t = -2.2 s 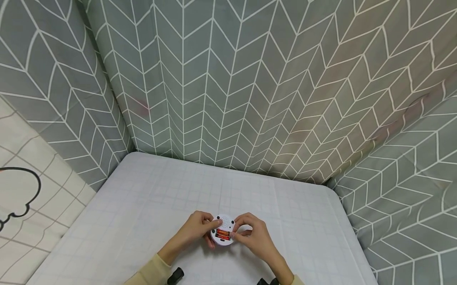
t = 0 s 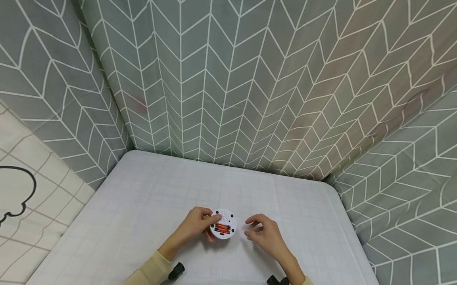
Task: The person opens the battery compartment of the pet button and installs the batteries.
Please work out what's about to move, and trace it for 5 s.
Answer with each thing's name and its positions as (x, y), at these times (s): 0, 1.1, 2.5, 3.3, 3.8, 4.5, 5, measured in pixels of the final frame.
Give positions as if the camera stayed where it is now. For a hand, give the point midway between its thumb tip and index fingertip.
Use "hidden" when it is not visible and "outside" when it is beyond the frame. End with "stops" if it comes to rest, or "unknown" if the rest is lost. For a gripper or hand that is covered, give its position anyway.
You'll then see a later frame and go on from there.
white battery cover: (251, 232) (254, 237) (232, 233) (226, 233) (225, 230) stops
right hand: (245, 230) (251, 241) (228, 237) (221, 236) (225, 237) (223, 236) (224, 224)

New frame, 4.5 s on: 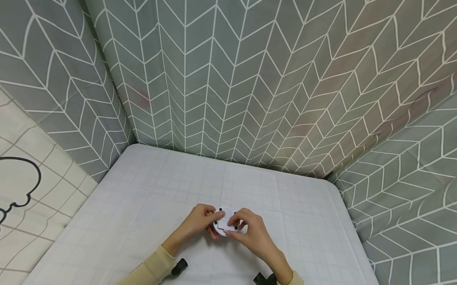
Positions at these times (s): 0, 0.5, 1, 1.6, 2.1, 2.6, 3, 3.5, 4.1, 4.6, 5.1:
right hand: (226, 231) (227, 220) (227, 220) (227, 218) (225, 219) (225, 220) (224, 221) (226, 220) (233, 219) stops

